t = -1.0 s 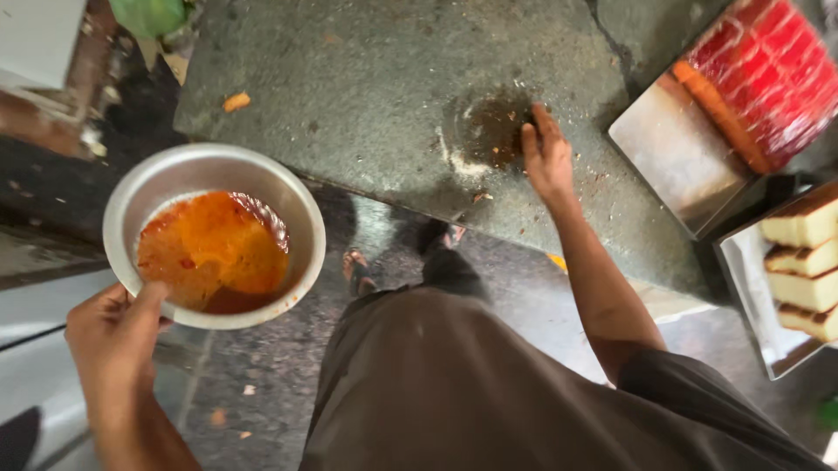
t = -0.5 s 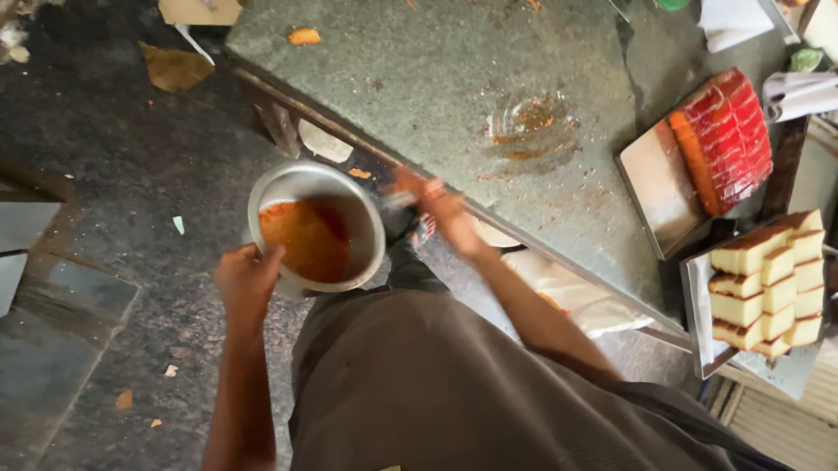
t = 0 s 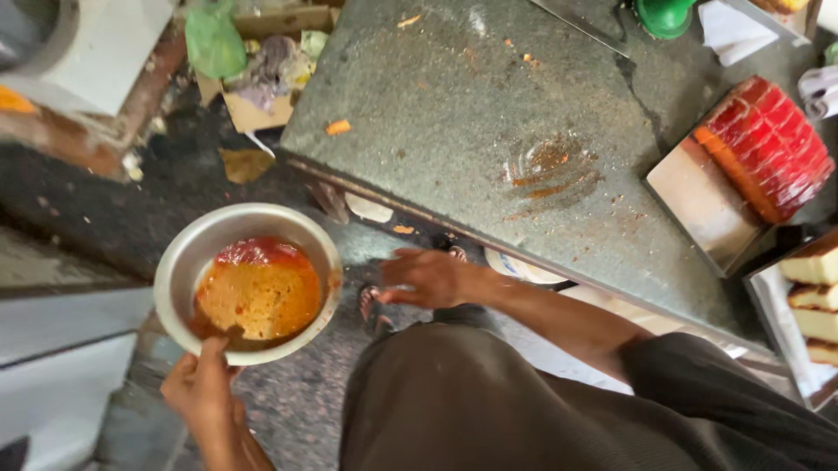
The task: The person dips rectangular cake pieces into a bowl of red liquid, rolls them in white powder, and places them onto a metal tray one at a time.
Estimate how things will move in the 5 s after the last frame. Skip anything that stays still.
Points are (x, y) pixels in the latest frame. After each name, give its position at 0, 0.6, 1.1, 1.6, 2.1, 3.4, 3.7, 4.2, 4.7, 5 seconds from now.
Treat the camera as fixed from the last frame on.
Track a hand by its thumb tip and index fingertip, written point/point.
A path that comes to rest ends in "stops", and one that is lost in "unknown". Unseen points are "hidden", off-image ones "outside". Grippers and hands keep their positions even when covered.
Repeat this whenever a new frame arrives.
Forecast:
round metal bowl: (247, 284) (307, 64) (337, 35) (336, 7) (340, 40) (164, 125) (115, 68) (142, 1) outside outside
long knife with green handle: (576, 26) (576, 26) outside (524, 32) (545, 106) (565, 135) (308, 60) outside (287, 23) outside
left hand: (216, 337)/(220, 337) (261, 118)/(260, 124) (291, 79)/(292, 77) (282, 33)/(283, 33) (279, 56)/(280, 60) (116, 150)/(101, 148) (79, 102)/(84, 117) (107, 56)/(116, 60) (97, 28)/(101, 34) (180, 15)/(173, 13)
right hand: (390, 301)/(389, 280) (519, 85)/(518, 81) outside (509, 53)/(540, 44) (537, 153)/(535, 156) (561, 156)/(565, 149) (352, 116)/(354, 107) (274, 100)/(235, 57) (361, 160)/(362, 132) (360, 157)/(371, 135)

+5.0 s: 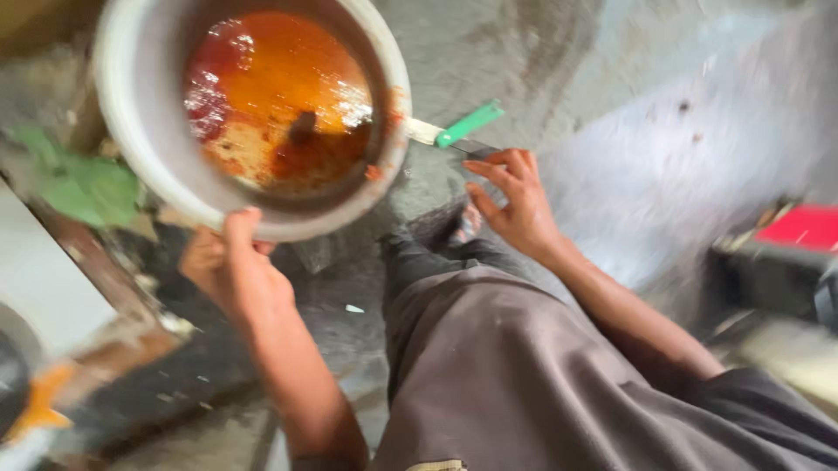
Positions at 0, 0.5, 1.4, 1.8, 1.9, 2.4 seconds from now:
round metal bowl: (253, 102) (493, 167) (546, 372) (522, 340) (544, 351) (587, 402)
left hand: (248, 214)/(245, 219) (419, 187)/(412, 197) (571, 306)/(566, 298) (548, 193)/(546, 184) (544, 214)/(541, 204) (504, 241)/(506, 229)
right hand: (472, 192)/(470, 166) (584, 263)/(585, 254) (535, 411)/(532, 406) (503, 367)/(504, 366) (530, 377)/(528, 375) (578, 429)/(580, 423)

